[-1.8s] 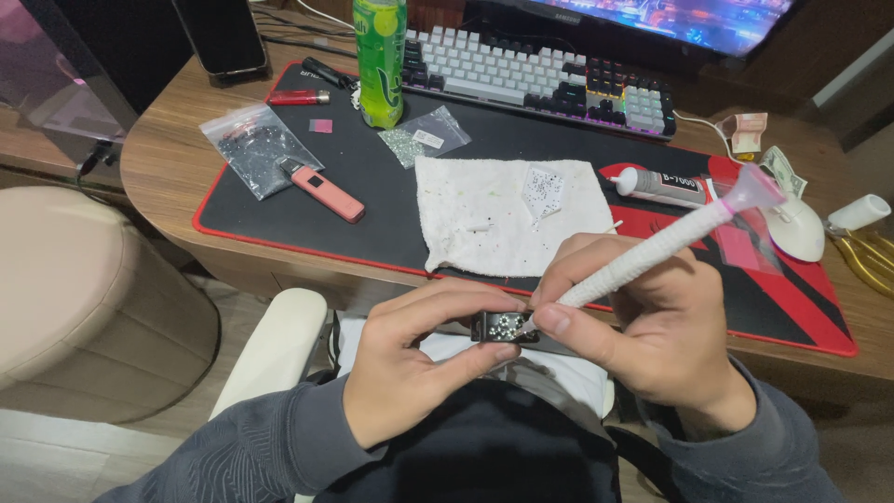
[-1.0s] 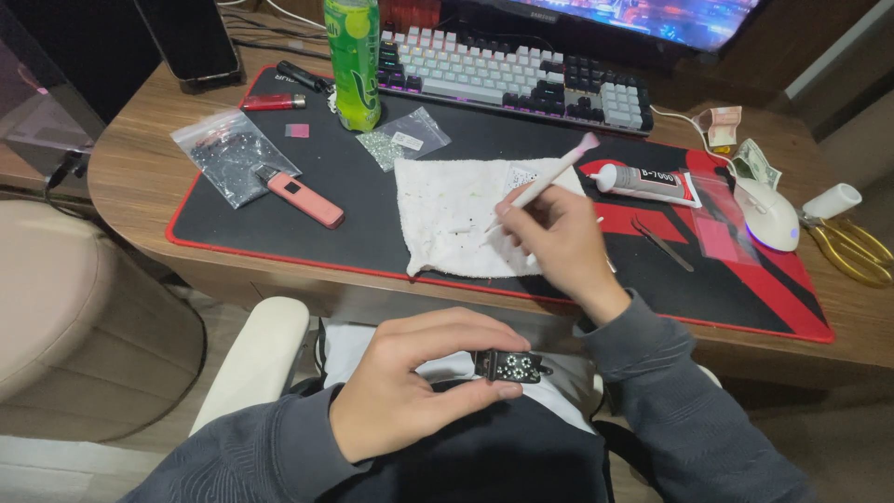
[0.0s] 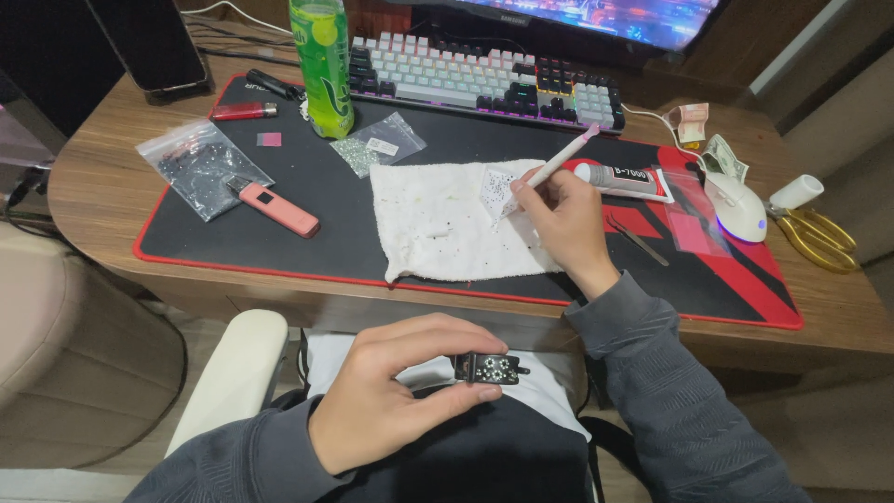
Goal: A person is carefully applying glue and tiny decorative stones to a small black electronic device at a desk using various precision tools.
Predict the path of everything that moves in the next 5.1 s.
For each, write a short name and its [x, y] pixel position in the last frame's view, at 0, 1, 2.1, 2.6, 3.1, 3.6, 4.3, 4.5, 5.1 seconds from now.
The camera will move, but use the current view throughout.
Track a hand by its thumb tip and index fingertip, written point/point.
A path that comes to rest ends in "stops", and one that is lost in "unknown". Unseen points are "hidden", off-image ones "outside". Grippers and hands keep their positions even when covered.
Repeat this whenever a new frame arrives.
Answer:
small black device with rhinestone flowers: [489, 367] [490, 370] [486, 367] [487, 366] [487, 367] [465, 339] [456, 335] stops
white rhinestone picker pen with pink end: [549, 169] [535, 147] [536, 155] [534, 156] [533, 158] [594, 147] [565, 262] [559, 262] [550, 265]
left hand: [497, 388]/[501, 352] [498, 390]/[502, 354] [495, 386]/[497, 352] [496, 386]/[497, 352] [496, 386]/[498, 352] [476, 360]/[470, 324] [469, 357]/[461, 316] stops
right hand: [518, 185]/[518, 187] [500, 168]/[502, 171] [504, 173]/[502, 177] [501, 173]/[499, 178] [500, 174]/[498, 180] [529, 172]/[530, 178] [474, 317]/[475, 313] [468, 319]/[469, 314] [460, 322]/[462, 320]

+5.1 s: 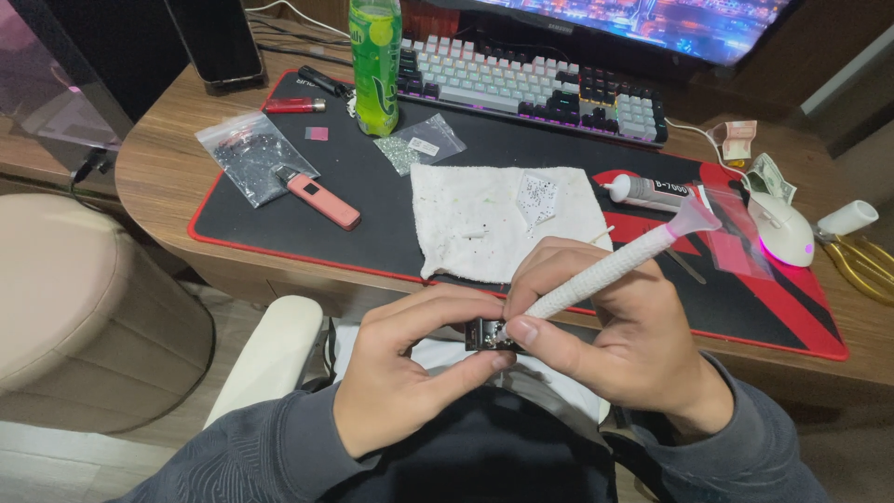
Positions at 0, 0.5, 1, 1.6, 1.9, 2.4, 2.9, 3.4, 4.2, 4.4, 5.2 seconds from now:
small black device with rhinestone flowers: [497, 334] [498, 334] [498, 334] [501, 339] [497, 338] [495, 336] [491, 335] [495, 337] [513, 356] stops
white rhinestone picker pen with pink end: [605, 271] [603, 271] [599, 272] [629, 247] [633, 244] [640, 231] [627, 189] [612, 175] [597, 179] [595, 173] [592, 169]
left hand: [507, 356]/[504, 318] [506, 355]/[503, 317] [507, 354]/[506, 318] [509, 360]/[508, 319] [509, 359]/[502, 317] [507, 358]/[499, 316] [511, 355]/[496, 314] [513, 356]/[500, 317] [523, 376]/[517, 339] stops
right hand: [510, 320]/[511, 319] [508, 321]/[509, 320] [507, 321]/[510, 321] [538, 299]/[538, 297] [549, 295]/[547, 292] [559, 275]/[553, 273] [560, 223]/[555, 228] [557, 196]/[552, 206] [560, 189]/[559, 194] [559, 184]/[558, 191] [561, 178]/[560, 183]

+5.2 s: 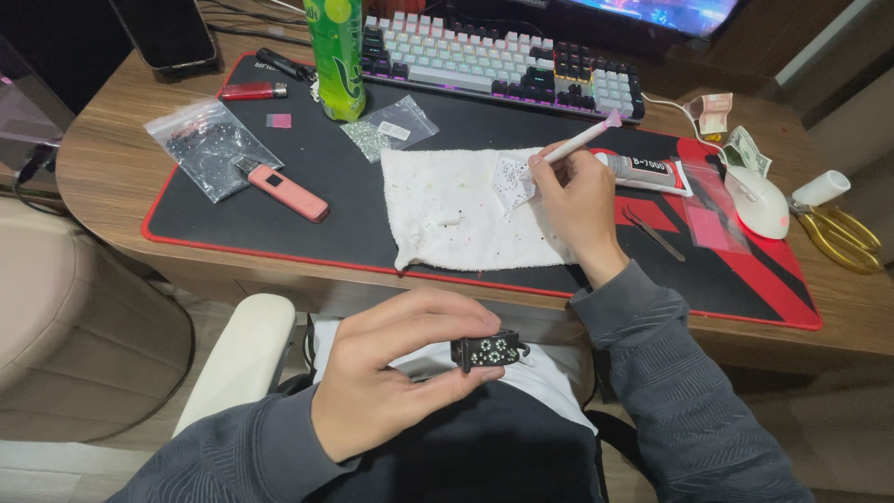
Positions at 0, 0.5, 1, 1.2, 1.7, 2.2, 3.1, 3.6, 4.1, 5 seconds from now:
white rhinestone picker pen with pink end: [567, 148] [565, 150] [561, 151] [563, 150] [601, 125] [596, 217] [557, 240] [555, 243] [551, 244] [563, 240]
left hand: [497, 371]/[491, 330] [498, 368]/[491, 331] [497, 367]/[490, 330] [498, 368]/[493, 331] [495, 362]/[487, 324] [495, 365]/[485, 321] [493, 359]/[480, 318] [492, 360]/[479, 318] [493, 359]/[480, 318] [486, 355]/[477, 314]
right hand: [537, 158]/[536, 164] [535, 159]/[534, 165] [530, 161]/[529, 168] [532, 161]/[530, 168] [546, 138]/[542, 146] [512, 276]/[517, 285] [484, 307]/[489, 303] stops

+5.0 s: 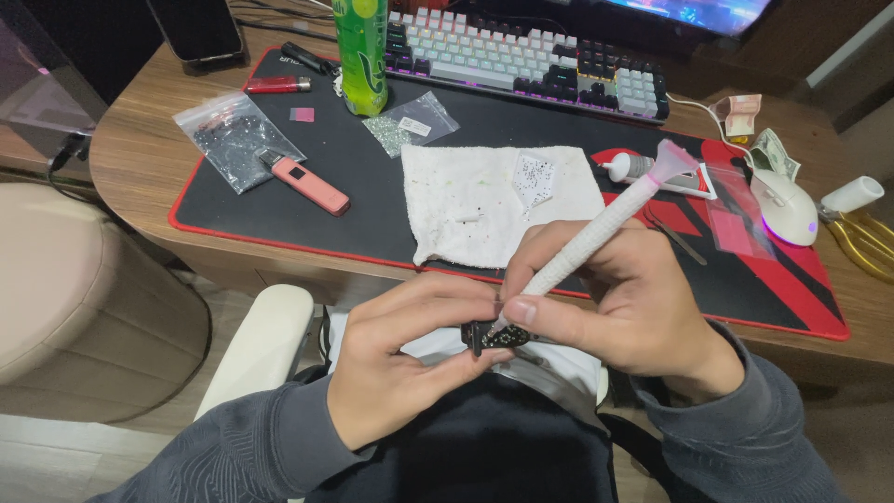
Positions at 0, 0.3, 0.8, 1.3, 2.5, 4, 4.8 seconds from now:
white rhinestone picker pen with pink end: [588, 240] [583, 252] [581, 251] [613, 214] [583, 156] [580, 135] [566, 141]
right hand: [508, 308]/[508, 298] [499, 315]/[508, 309] [500, 312]/[508, 307] [533, 274]/[537, 276] [544, 175]/[544, 179] [549, 152]/[548, 157] [535, 157]/[535, 160]

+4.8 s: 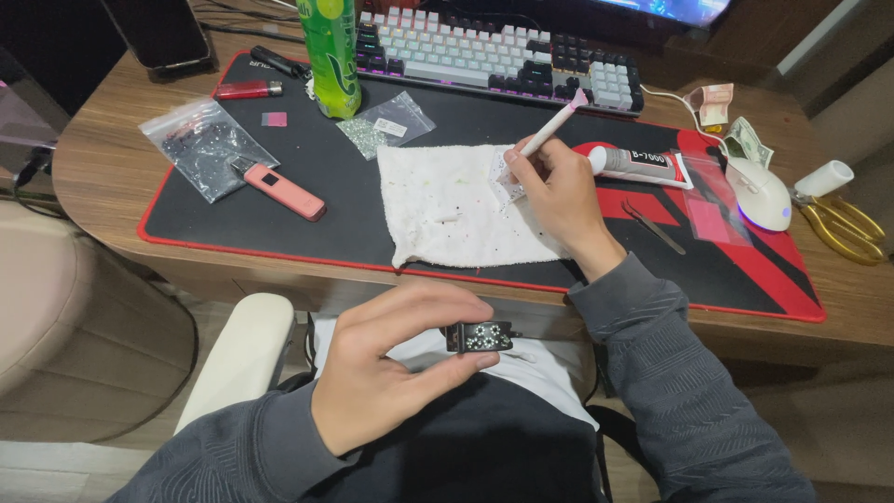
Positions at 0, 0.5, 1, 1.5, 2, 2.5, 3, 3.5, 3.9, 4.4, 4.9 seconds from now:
small black device with rhinestone flowers: [479, 335] [474, 330] [467, 324] [464, 323] [464, 323] [463, 322] [471, 322] [467, 317] stops
white rhinestone picker pen with pink end: [542, 136] [589, 115] [555, 233] [545, 240] [540, 241] [563, 223] [582, 205] [583, 190] [594, 139] [587, 126] [579, 130]
left hand: [492, 354]/[486, 320] [489, 350]/[480, 312] [481, 344]/[471, 304] [478, 340]/[469, 303] [479, 339]/[468, 303] [481, 344]/[470, 303] [469, 332]/[474, 303] [464, 325]/[470, 299] [480, 334]/[464, 294] stops
right hand: [511, 153]/[512, 156] [531, 148]/[532, 152] [484, 295]/[484, 290] [477, 303]/[477, 294] [471, 308]/[474, 294] [489, 286]/[492, 287] [511, 265]/[510, 265] [517, 243]/[516, 248] [538, 174]/[534, 183] [545, 144]/[543, 155] [539, 148]/[538, 158]

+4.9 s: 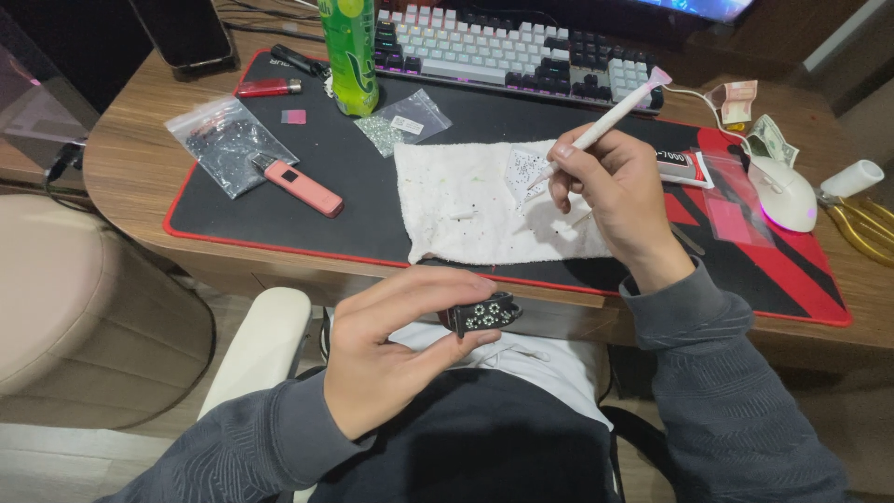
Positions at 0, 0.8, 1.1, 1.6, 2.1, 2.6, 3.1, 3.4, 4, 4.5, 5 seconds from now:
white rhinestone picker pen with pink end: [598, 129] [590, 134] [584, 137] [582, 138] [580, 138] [609, 229] [574, 248] [570, 247] [566, 247] [564, 244] [575, 232]
right hand: [557, 148]/[555, 158] [549, 155]/[548, 166] [547, 158]/[544, 169] [540, 162]/[538, 171] [537, 164]/[537, 174] [521, 292]/[520, 283] [489, 301]/[493, 295] [487, 300]/[492, 293] [484, 302]/[489, 293] [485, 299]/[493, 295] [499, 289]/[499, 287]

